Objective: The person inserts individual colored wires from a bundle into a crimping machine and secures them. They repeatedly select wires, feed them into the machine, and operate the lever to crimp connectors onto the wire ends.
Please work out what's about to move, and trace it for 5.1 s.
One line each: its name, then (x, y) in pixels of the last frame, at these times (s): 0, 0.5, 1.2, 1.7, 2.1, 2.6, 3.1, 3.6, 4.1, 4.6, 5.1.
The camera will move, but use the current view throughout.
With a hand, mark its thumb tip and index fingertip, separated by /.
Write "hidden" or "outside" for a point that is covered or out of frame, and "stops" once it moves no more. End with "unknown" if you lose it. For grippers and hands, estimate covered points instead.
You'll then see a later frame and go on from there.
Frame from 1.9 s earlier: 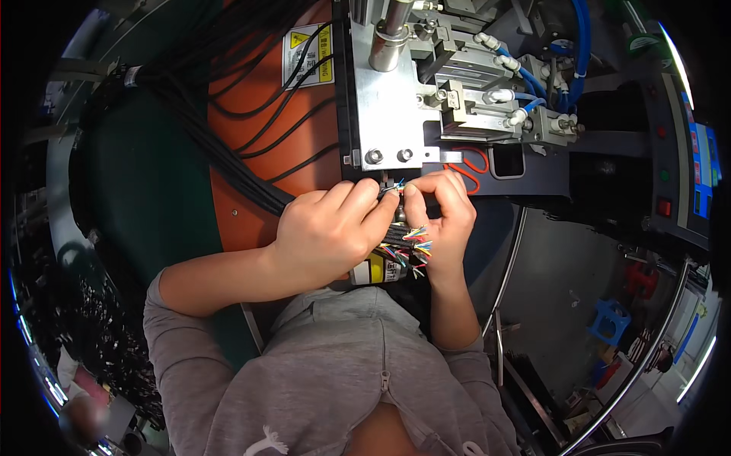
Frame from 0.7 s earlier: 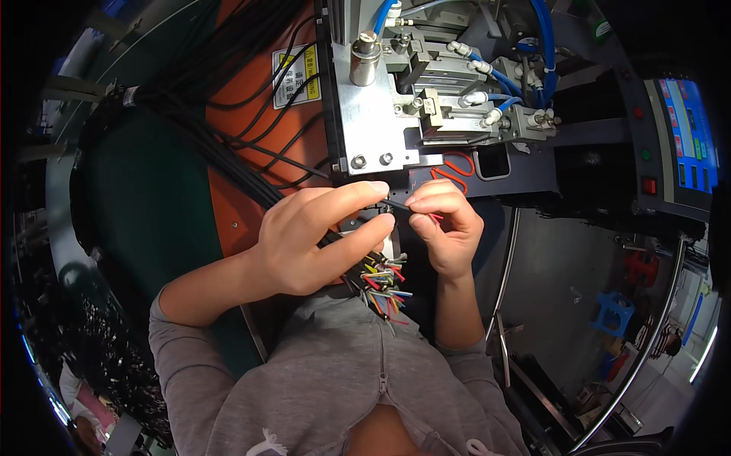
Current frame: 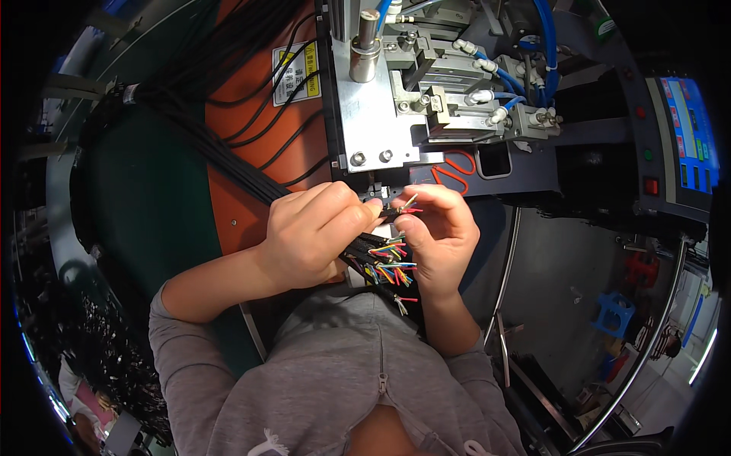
bundle of black cables with colored wire ends: (258, 185) (256, 185) (258, 183) (260, 188) (261, 197) (260, 196) (256, 196) (256, 180) (258, 186) (263, 189) (260, 202)
left hand: (367, 222)/(375, 208) (364, 228)/(373, 213) (374, 230)/(369, 213) (366, 216)/(377, 208) (364, 218)/(389, 196) (359, 215)/(378, 196) (340, 210)/(353, 186) (364, 260)/(366, 224) (373, 225)/(371, 209) (363, 225)/(382, 206) (357, 217)/(383, 195)
right hand: (394, 216)/(405, 201) (385, 224)/(414, 214) (388, 213)/(405, 199) (399, 218)/(406, 216) (398, 190)/(402, 189) (394, 188)/(397, 194) (387, 224)/(380, 204) (401, 217)/(433, 201) (385, 221)/(395, 206) (402, 219)/(409, 216) (396, 196)/(402, 198)

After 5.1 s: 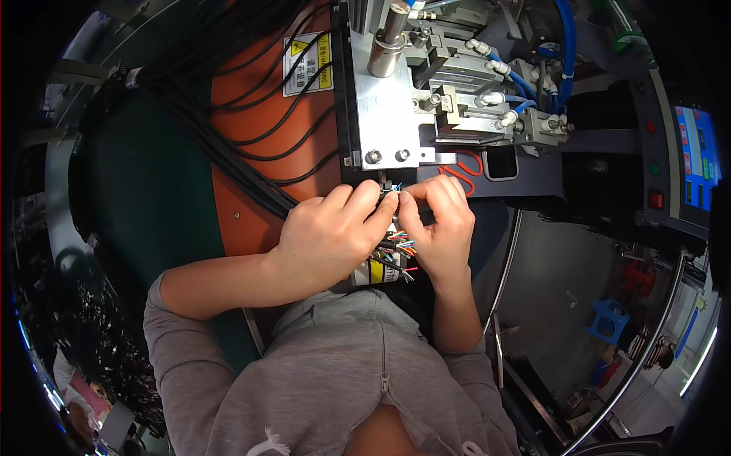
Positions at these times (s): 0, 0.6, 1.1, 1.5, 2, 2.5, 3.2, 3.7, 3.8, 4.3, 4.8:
left hand: (364, 214)/(392, 193) (368, 207)/(380, 191) (343, 210)/(356, 186) (390, 242)/(403, 218) (382, 234)/(389, 212) (371, 223)/(401, 207) (364, 209)/(384, 190) (344, 209)/(359, 185) (348, 212)/(363, 185) (384, 238)/(391, 206) (386, 230)/(384, 213)
right hand: (405, 194)/(411, 196) (401, 185)/(405, 180) (386, 227)/(382, 210) (403, 235)/(419, 227) (406, 210)/(423, 204) (416, 205)/(420, 201) (402, 189)/(404, 194) (390, 225)/(387, 209) (389, 228)/(381, 211) (396, 231)/(439, 217) (402, 217)/(416, 207)

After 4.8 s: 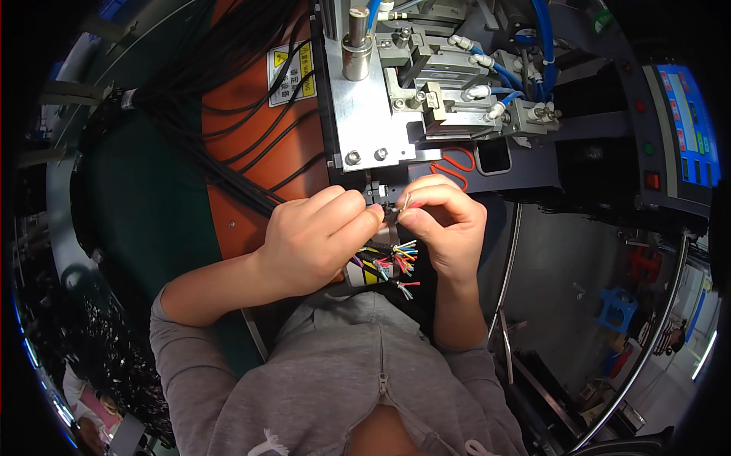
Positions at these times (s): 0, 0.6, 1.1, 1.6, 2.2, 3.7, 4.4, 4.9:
left hand: (376, 230)/(372, 213) (365, 222)/(384, 204) (354, 213)/(380, 192) (358, 208)/(370, 190) (344, 221)/(352, 197) (362, 223)/(387, 200) (359, 211)/(375, 192) (335, 216)/(348, 195)
right hand: (390, 216)/(404, 205) (404, 209)/(409, 203) (393, 191)/(398, 194) (390, 187)/(393, 188) (382, 235)/(375, 225) (403, 195)/(407, 191) (391, 188)/(394, 190) (395, 186)/(403, 183)

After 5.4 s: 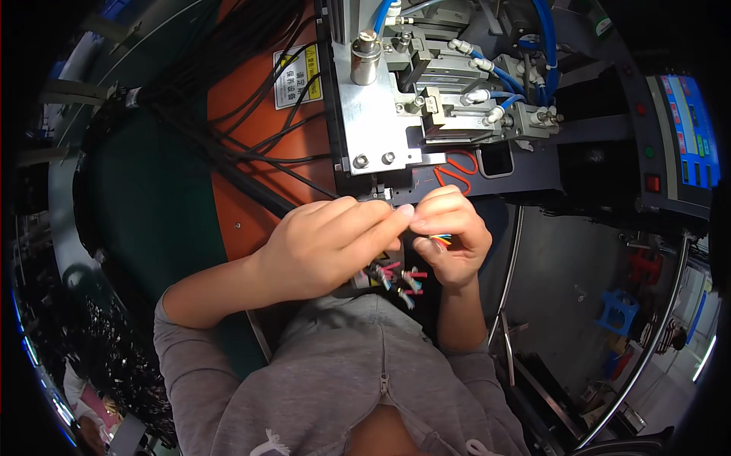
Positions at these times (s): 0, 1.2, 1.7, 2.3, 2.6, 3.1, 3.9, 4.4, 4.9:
left hand: (383, 244)/(402, 211) (368, 227)/(394, 206) (362, 216)/(386, 196) (349, 216)/(359, 201) (346, 214)/(349, 195) (359, 221)/(388, 200) (377, 227)/(380, 215) (365, 230)/(393, 207) (359, 217)/(382, 195)
right hand: (397, 235)/(414, 219) (406, 196)/(409, 190) (399, 193)/(403, 196) (399, 191)/(405, 188) (385, 238)/(381, 222) (383, 234)/(400, 217) (395, 211)/(412, 203) (408, 205)/(410, 197) (399, 191)/(403, 194)

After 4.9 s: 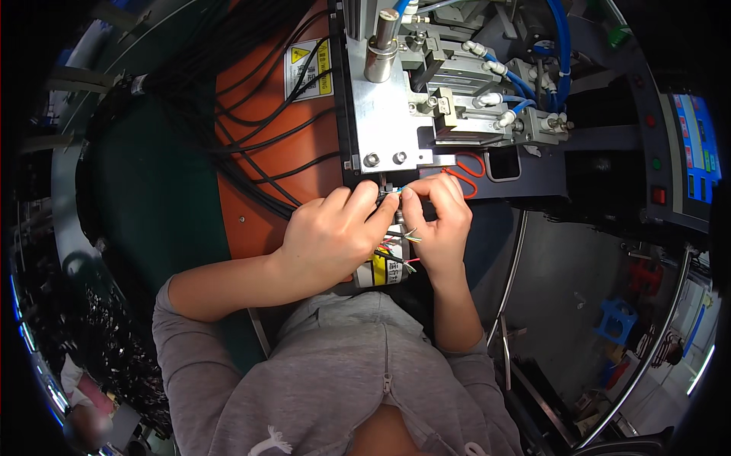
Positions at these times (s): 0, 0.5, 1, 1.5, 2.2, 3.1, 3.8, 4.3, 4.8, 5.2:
bundle of black cables with colored wire ends: (260, 197) (257, 193) (260, 182) (261, 185) (261, 195) (249, 188) (249, 191) (251, 194) (256, 191) (260, 201)
left hand: (366, 214)/(391, 193) (353, 215)/(361, 199) (390, 251)/(400, 223) (384, 228)/(384, 215) (368, 218)/(395, 199) (359, 211)/(372, 195) (354, 222)/(372, 202) (377, 244)/(395, 220) (373, 219)/(379, 210) (374, 230)/(403, 208)
right hand: (408, 190)/(411, 193) (404, 185)/(410, 182) (417, 243)/(434, 230) (404, 211)/(420, 204) (408, 191)/(415, 192) (407, 188)/(412, 185) (378, 230)/(379, 215) (404, 233)/(433, 221) (403, 213)/(421, 211) (419, 202)/(422, 196)

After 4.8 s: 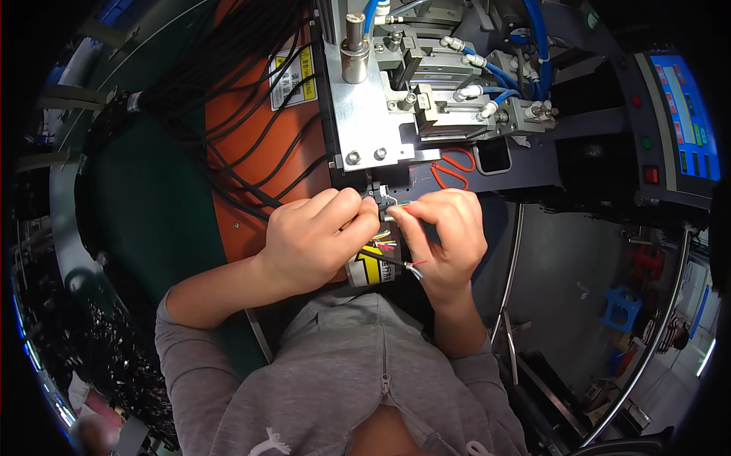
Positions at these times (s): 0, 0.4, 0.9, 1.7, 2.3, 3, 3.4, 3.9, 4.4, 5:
bundle of black cables with colored wire ends: (247, 197) (252, 207) (256, 212) (255, 211) (253, 211) (248, 206) (247, 196) (249, 194) (246, 196) (249, 203)
left hand: (362, 218)/(367, 209) (365, 229)/(391, 205) (360, 216)/(380, 193) (358, 215)/(381, 193) (350, 215)/(379, 193) (342, 217)/(350, 200) (366, 224)/(386, 188) (368, 230)/(381, 208) (364, 222)/(369, 211) (361, 225)/(382, 203)
right hand: (391, 210)/(408, 207) (407, 199)/(410, 192) (397, 189)/(400, 192) (397, 194)/(402, 198) (397, 192)/(401, 196) (398, 186)/(404, 187) (390, 221)/(396, 205) (398, 223)/(428, 194) (387, 203)/(405, 199) (407, 213)/(407, 210)

